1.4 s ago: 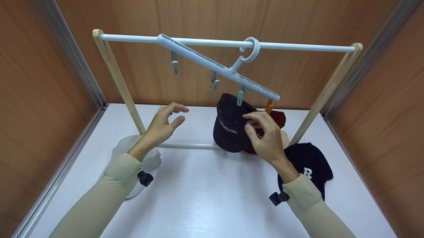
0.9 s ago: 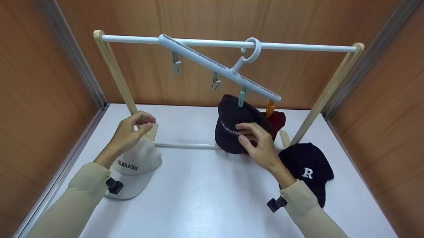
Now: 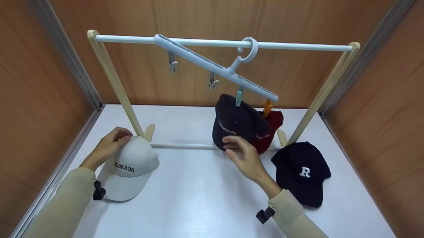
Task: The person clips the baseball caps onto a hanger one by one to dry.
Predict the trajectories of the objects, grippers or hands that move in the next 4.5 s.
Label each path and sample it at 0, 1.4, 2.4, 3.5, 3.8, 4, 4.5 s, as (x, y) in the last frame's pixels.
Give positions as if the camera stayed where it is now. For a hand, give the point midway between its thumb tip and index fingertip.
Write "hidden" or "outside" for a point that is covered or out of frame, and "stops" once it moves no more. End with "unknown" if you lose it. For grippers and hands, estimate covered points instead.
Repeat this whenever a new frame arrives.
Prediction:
white Colorado baseball cap: (129, 168) (135, 178) (164, 164) (183, 160) (185, 157) (187, 154) (184, 148)
left hand: (128, 135) (134, 145) (158, 138) (175, 137) (176, 133) (178, 131) (181, 123)
right hand: (221, 145) (217, 151) (196, 146) (193, 139) (195, 135) (197, 132) (201, 125)

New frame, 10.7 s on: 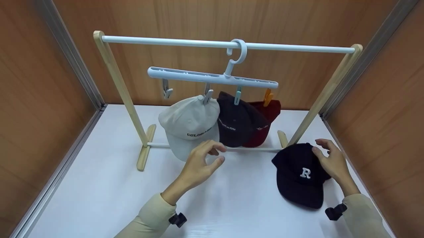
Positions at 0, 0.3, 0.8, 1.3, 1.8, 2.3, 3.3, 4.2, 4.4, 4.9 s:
black baseball cap with white R: (301, 175) (301, 175) (297, 179) (295, 179) (277, 173) (256, 175) (228, 174) (196, 170) (191, 167) (182, 160)
left hand: (222, 154) (230, 159) (229, 161) (236, 162) (242, 156) (245, 154) (222, 148) (194, 140) (188, 138) (175, 128)
right hand: (312, 143) (312, 146) (307, 150) (305, 150) (286, 150) (266, 150) (242, 149) (213, 144) (208, 142) (194, 132)

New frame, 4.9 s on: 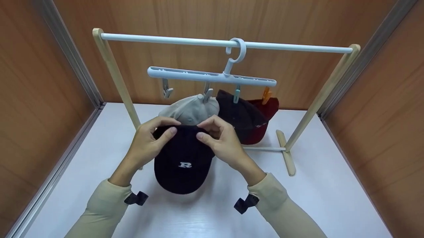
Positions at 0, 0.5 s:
left hand: (175, 127) (159, 103)
right hand: (195, 131) (189, 124)

